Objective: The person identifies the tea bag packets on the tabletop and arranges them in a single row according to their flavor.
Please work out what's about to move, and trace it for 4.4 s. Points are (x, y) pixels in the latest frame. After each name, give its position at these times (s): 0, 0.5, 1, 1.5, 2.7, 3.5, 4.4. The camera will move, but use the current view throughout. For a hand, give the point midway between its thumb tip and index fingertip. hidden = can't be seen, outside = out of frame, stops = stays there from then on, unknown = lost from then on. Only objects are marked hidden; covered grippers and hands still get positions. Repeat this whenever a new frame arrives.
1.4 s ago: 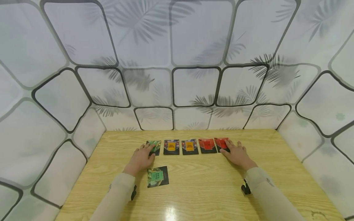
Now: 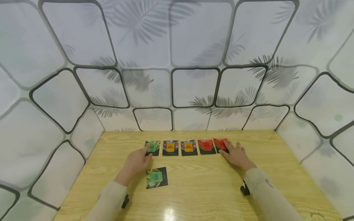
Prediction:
green tea bag packet: (157, 177) (157, 177) (157, 177) (156, 177) (148, 177) (140, 172) (132, 167)
left hand: (152, 149) (157, 166) (164, 174) (165, 178) (156, 180) (149, 176) (142, 172)

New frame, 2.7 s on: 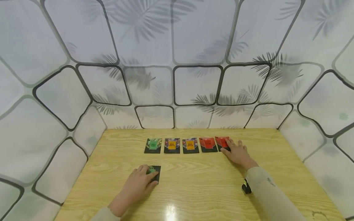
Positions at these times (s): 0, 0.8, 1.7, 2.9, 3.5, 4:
green tea bag packet: (150, 174) (142, 169) (134, 165) (132, 157) (133, 153) (134, 149)
left hand: (158, 177) (151, 174) (143, 169) (134, 157) (135, 152) (136, 149)

